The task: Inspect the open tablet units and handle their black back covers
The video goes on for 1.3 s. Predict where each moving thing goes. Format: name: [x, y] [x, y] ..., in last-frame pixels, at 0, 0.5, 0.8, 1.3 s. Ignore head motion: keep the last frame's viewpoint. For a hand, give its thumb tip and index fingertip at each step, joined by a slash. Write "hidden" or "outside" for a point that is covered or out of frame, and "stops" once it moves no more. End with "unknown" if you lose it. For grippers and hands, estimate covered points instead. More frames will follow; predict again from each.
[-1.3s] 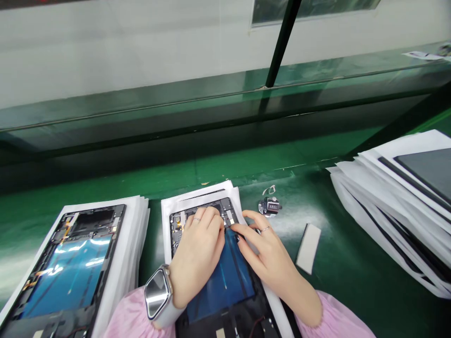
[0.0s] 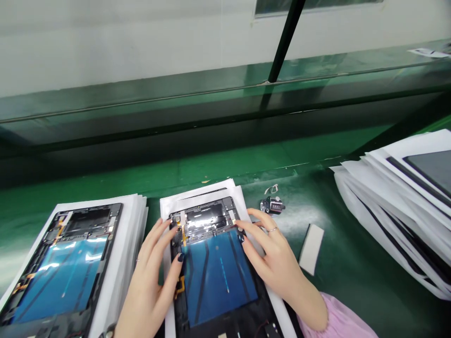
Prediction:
open tablet housing with blue film: [217, 277] [216, 276] [214, 267] [215, 265]
white foam sheet: [217, 280] [216, 278] [214, 271] [216, 269]
left hand: [174, 256]/[179, 231] [166, 251]/[166, 266] [161, 246]/[164, 257] [171, 271]/[162, 242]
right hand: [249, 234]/[237, 224] [252, 225]/[245, 217] [248, 217]/[240, 212] [272, 209]/[270, 193]

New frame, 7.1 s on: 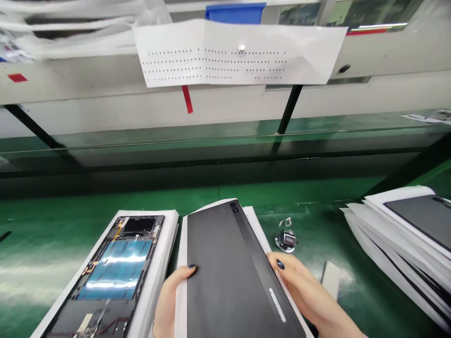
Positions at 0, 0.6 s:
white foam sheet: [229, 284] [235, 301]
left hand: [198, 265]/[198, 267] [194, 266]/[208, 266]
right hand: [273, 261]/[279, 284] [281, 279]/[280, 283]

